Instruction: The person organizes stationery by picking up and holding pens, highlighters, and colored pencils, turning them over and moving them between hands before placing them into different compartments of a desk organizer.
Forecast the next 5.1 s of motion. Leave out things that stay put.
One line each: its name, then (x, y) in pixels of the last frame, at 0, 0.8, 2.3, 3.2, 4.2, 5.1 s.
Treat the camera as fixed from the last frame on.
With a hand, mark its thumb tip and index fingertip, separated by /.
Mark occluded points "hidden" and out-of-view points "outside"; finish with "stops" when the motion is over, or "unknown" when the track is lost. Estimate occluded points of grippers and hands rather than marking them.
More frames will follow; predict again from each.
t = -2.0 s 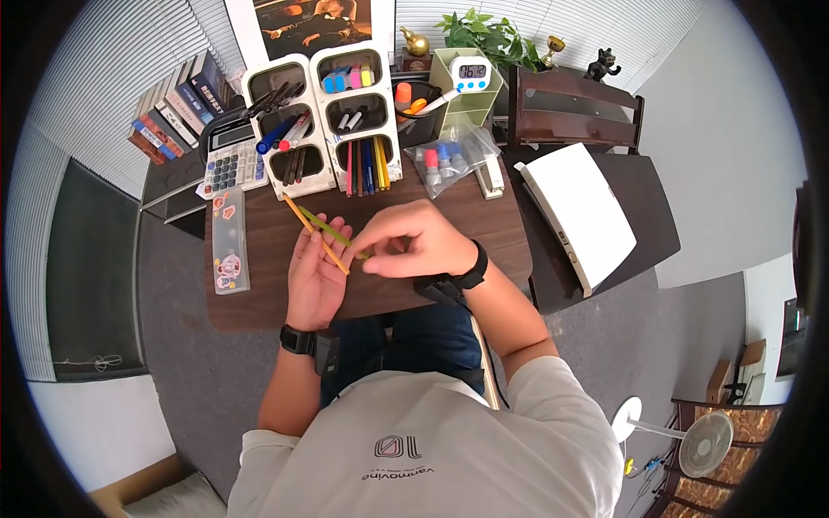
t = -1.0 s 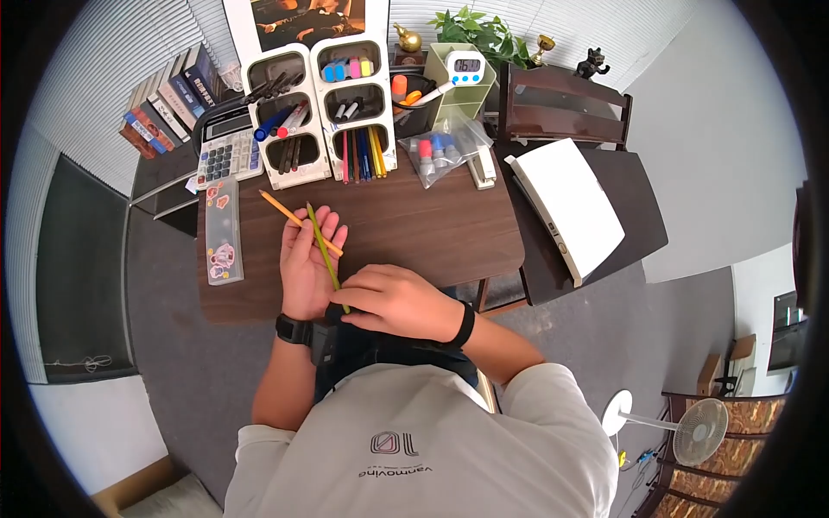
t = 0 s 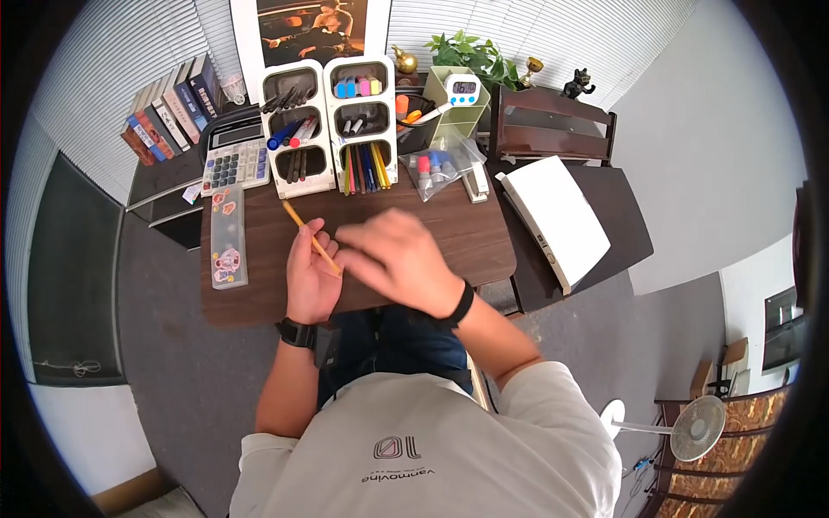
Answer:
bunch of colored pencils: (367, 168) (367, 168) (367, 168) (395, 225) (341, 231) (335, 248)
olive green pencil: (350, 170) (350, 170) hidden hidden (341, 224) (340, 235)
orange pencil: (312, 237) (376, 166) hidden hidden hidden (361, 226)
pink pencil: hidden hidden hidden (370, 226) (323, 232) (330, 249)
left hand: (301, 230)/(321, 225) (343, 207)/(342, 188) (330, 179)/(326, 181) (401, 258)/(397, 261) (339, 208)/(354, 212) (320, 230)/(331, 213)
right hand: (353, 251)/(348, 226) (391, 200)/(388, 184) (395, 249)/(394, 227) (402, 232)/(398, 211) (365, 261)/(366, 231) (393, 238)/(392, 227)

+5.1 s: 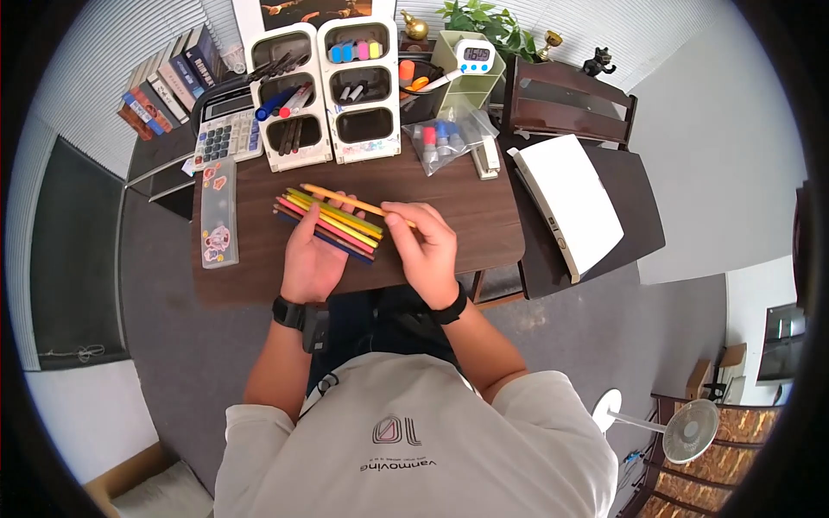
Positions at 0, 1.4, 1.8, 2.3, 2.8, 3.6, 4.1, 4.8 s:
olive green pencil: (334, 211) (350, 215) (382, 143) (355, 139) stops
orange pencil: (355, 203) (349, 140) stops
golden yellow pencil: (334, 219) (331, 221) (341, 214) (340, 216) (340, 214) (379, 142) (359, 136) (357, 139)
pink pencil: (325, 225) (326, 230) (336, 222) (335, 223) (329, 221) (330, 246) (326, 228) (347, 215)
right hand: (390, 218)/(390, 206) (383, 235)/(388, 224) (392, 172)/(394, 153) (364, 167)/(361, 146) (372, 250)/(381, 244) (386, 168)/(387, 149) (360, 171)/(361, 145) (370, 238)/(374, 227)

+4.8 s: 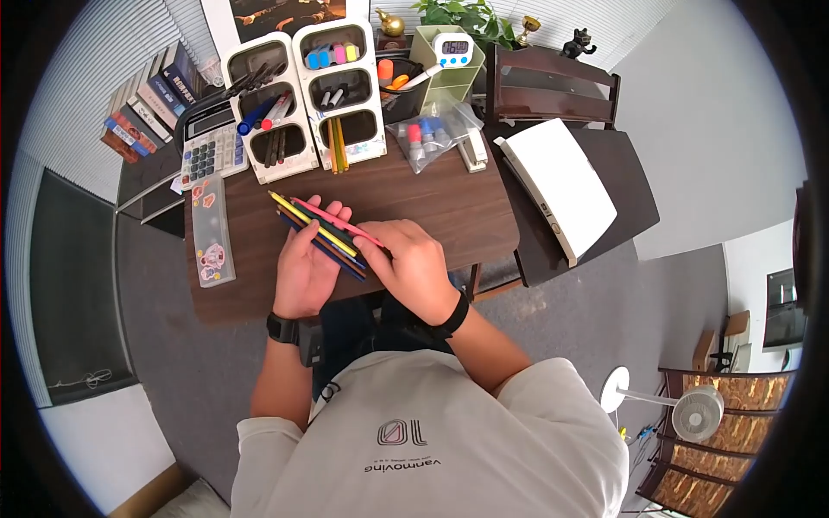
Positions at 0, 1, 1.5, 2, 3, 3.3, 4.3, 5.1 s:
bunch of colored pencils: (321, 238) (325, 235) (327, 242) (323, 235) (317, 239) (299, 257) (316, 233) (323, 237)
pink pencil: (338, 223) (347, 143) stops
light yellow pencil: (315, 225) (315, 220) (326, 213) (374, 146) (352, 142) stops
dark green pencil: hidden (339, 246) (339, 239) (331, 236) (342, 231) (407, 167) (358, 142) (358, 142)
brown pencil: hidden hidden hidden (315, 244) (316, 246) (296, 259) (319, 225) (366, 144)
left hand: (312, 220)/(317, 197) (317, 225)/(314, 196) (318, 222)/(318, 201) (299, 227)/(318, 198) (311, 226)/(311, 201) (278, 227)/(299, 221) (308, 226)/(307, 197) (285, 221)/(314, 199)
right hand: (363, 243)/(366, 232) (368, 191)/(365, 165) (370, 238)/(375, 227) (388, 180)/(392, 161) (374, 251)/(379, 240) (420, 187)/(427, 170) (358, 266)/(367, 260) (375, 171)/(373, 147)

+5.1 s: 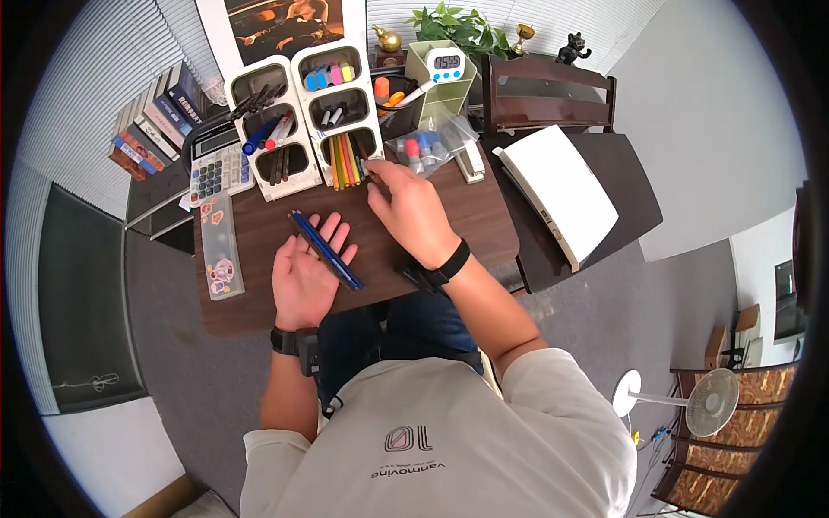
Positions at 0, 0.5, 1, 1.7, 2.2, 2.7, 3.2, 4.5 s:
bunch of colored pencils: (326, 250) (316, 247) (309, 266) (318, 248) (348, 159) stops
navy blue pencil: (330, 249) (318, 244) (405, 181) (361, 158) hidden hidden hidden hidden
blue pencil: (324, 251) (314, 249) (311, 268) (320, 250) (375, 229) (365, 160) stops
dark brown pencil: hidden hidden hidden hidden (322, 251) (327, 244) (320, 251) (359, 156)
left hand: (290, 236)/(318, 215) (308, 241)/(312, 216) (289, 241)/(309, 221) (306, 241)/(312, 214) (302, 237)/(320, 212) (300, 244)/(320, 215) (297, 241)/(321, 214) (296, 236)/(327, 215)
right hand: (374, 186)/(371, 163) (352, 274)/(362, 266) (422, 206)/(428, 189) (375, 234)/(375, 216) (407, 241)/(412, 229) (361, 184)/(379, 165) (351, 297)/(342, 266) (368, 192)/(366, 169)

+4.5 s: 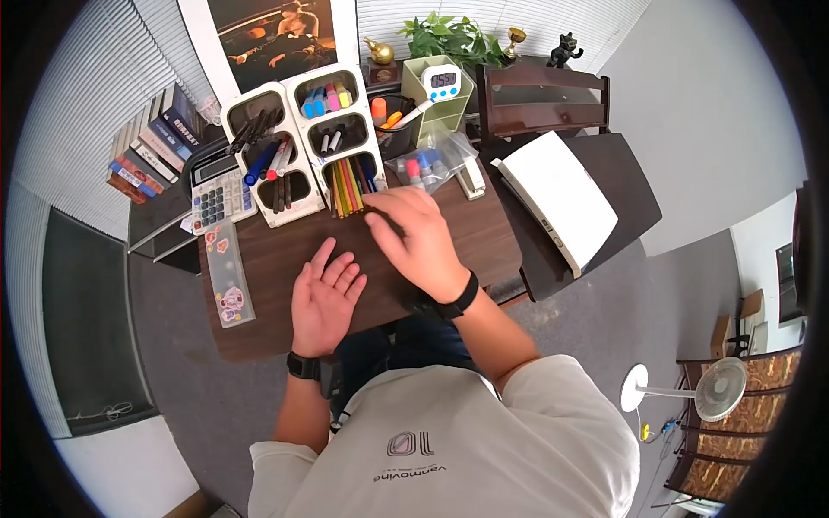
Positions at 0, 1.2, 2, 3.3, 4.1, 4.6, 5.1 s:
bunch of colored pencils: (350, 184) (343, 185) (376, 252) (329, 265) (324, 280) (328, 276) (328, 274)
navy blue pencil: hidden hidden hidden (343, 258) (341, 197) stops
blue pencil: (368, 176) hidden hidden hidden hidden hidden (337, 263)
dark brown pencil: (361, 185) hidden hidden hidden hidden (330, 259) (383, 231)
left hand: (304, 264)/(332, 241) (331, 178)/(362, 182) (365, 280)/(354, 242) (311, 249)/(324, 241) (311, 258)/(334, 234) (324, 255)/(333, 235) (307, 253)/(329, 238)
right hand: (373, 220)/(369, 199) (352, 210)/(355, 186) (355, 256)/(362, 238) (374, 268)/(370, 252) (348, 213)/(345, 198) (362, 285)/(371, 276) (399, 251)/(400, 228)

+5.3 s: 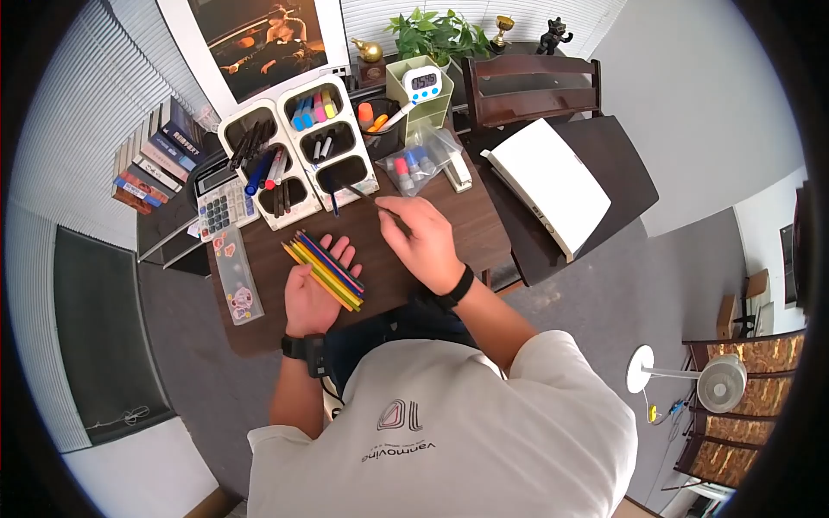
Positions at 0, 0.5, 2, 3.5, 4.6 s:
light yellow pencil: hidden hidden hidden (332, 258) (343, 186)
dark green pencil: hidden hidden (347, 255) (339, 192) hidden
dark brown pencil: (370, 201) (340, 196) (337, 192) hidden hidden
left hand: (309, 261)/(329, 235) (317, 260)/(324, 238) (330, 262)/(329, 242) (332, 260)/(328, 244) (326, 265)/(323, 243)
right hand: (385, 216)/(383, 200) (351, 212)/(342, 193) (377, 265)/(379, 253) (365, 279)/(373, 271) (359, 213)/(349, 195)

